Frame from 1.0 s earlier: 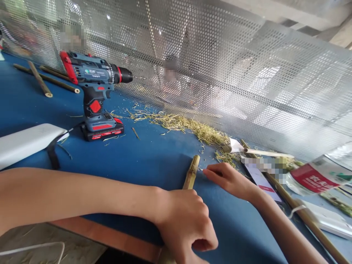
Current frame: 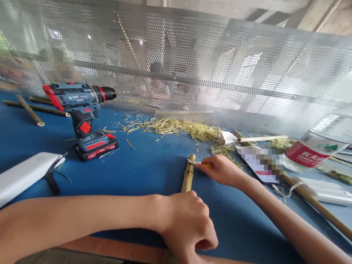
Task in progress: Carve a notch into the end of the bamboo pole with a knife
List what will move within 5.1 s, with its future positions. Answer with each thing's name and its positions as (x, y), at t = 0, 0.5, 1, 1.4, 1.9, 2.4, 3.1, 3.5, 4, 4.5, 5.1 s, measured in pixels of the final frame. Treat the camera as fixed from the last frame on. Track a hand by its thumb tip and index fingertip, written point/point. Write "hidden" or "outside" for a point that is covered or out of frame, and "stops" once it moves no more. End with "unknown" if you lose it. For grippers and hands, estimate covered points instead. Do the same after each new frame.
thick pale green bamboo pole: (187, 185) (190, 181) (187, 172) (184, 176) (185, 177) (185, 176) (186, 176) (187, 177) stops
yellow utility knife: (208, 166) (221, 152) (216, 161) (212, 167) (209, 176) (210, 167) (211, 163) (209, 168) (210, 160) (208, 171) (206, 165)
left hand: outside/(193, 249) (219, 252)/(201, 239) (215, 222)/(193, 218) (198, 227)/(186, 224) (205, 233)/(187, 226) (208, 234)/(190, 226) (210, 234)/(193, 227) (214, 241)/(195, 231) (212, 236)/(196, 229) (212, 242)/(191, 228) (217, 250)/(192, 227)
right hand: (195, 166)/(207, 176) (211, 148)/(216, 159) (205, 157)/(210, 164) (201, 164)/(205, 169) (195, 174)/(212, 182) (197, 166)/(210, 176) (200, 160)/(207, 171) (196, 167)/(210, 177) (199, 158)/(207, 168) (196, 170)/(209, 181) (197, 162)/(207, 172)

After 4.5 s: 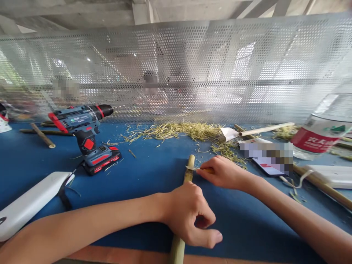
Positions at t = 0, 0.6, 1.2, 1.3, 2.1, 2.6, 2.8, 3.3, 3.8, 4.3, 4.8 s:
yellow utility knife: (209, 171) (207, 164) (210, 170) (209, 171) (218, 152) (217, 163) (218, 171) (217, 172) (217, 172) (215, 171) (214, 163)
left hand: (217, 242)/(195, 229) (221, 249)/(196, 229) (220, 243)/(197, 228) (221, 245)/(197, 228) (227, 220)/(211, 223) (226, 236)/(211, 229) (225, 230)/(210, 228) (227, 229)/(218, 228) (229, 234)/(218, 229) stops
right hand: (197, 171)/(211, 180) (198, 163)/(209, 171) (197, 170)/(214, 178) (197, 169)/(212, 177) (208, 149)/(212, 155) (208, 165)/(205, 164) (205, 174)/(205, 177) (205, 178)/(207, 182) (205, 178)/(207, 183) (202, 176)/(203, 179) (203, 163)/(204, 165)

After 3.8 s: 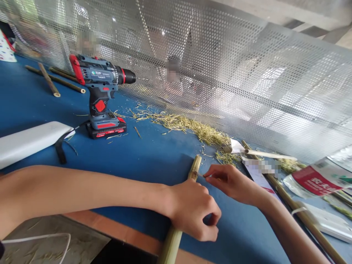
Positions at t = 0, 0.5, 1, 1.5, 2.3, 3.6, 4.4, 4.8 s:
yellow utility knife: (219, 177) (217, 175) (217, 168) (219, 178) (217, 178) (221, 176) (215, 167) (218, 174)
right hand: (205, 179)/(205, 184) (202, 176)/(202, 179) (206, 164)/(205, 166) (204, 180)/(206, 184) (206, 175)/(205, 178) (206, 177)/(206, 181) (206, 164)/(204, 166) (206, 176)/(205, 177)

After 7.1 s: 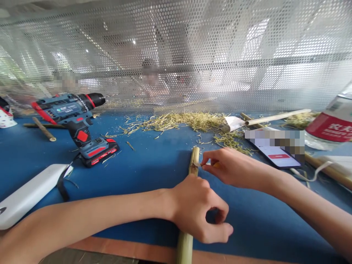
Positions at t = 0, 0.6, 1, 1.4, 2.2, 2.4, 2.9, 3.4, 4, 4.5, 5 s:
yellow utility knife: (215, 164) (217, 165) (218, 163) (218, 163) (217, 162) (217, 163) (213, 163) (213, 163) (219, 163) (217, 156) (216, 162)
right hand: (206, 167)/(203, 170) (206, 165)/(205, 168) (207, 169)/(206, 172) (206, 167)/(204, 169) (206, 165)/(205, 168) (202, 168)/(204, 171) (200, 169)/(200, 172) (201, 166)/(200, 170) (204, 165)/(219, 170) (203, 156)/(219, 165) (202, 164)/(220, 172)

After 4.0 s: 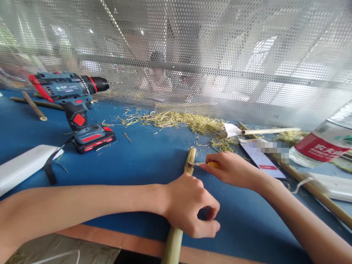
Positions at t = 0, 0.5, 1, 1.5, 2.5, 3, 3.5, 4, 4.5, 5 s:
yellow utility knife: (213, 165) (212, 158) (211, 164) (217, 153) (216, 151) (214, 153) (213, 153) (223, 167) (218, 163) (220, 165)
left hand: (217, 229)/(205, 221) (219, 232)/(206, 223) (219, 234)/(204, 225) (215, 227)/(204, 221) (207, 232)/(201, 223) (213, 231)/(201, 222) (214, 232)/(200, 223) (214, 233)/(201, 224) (214, 233)/(200, 225) (217, 234)/(201, 224)
right hand: (199, 165)/(212, 171) (198, 157)/(212, 167) (197, 164)/(212, 174) (203, 151)/(217, 161) (201, 144)/(207, 157) (197, 146)/(207, 158) (195, 146)/(207, 162) (190, 151)/(206, 160) stops

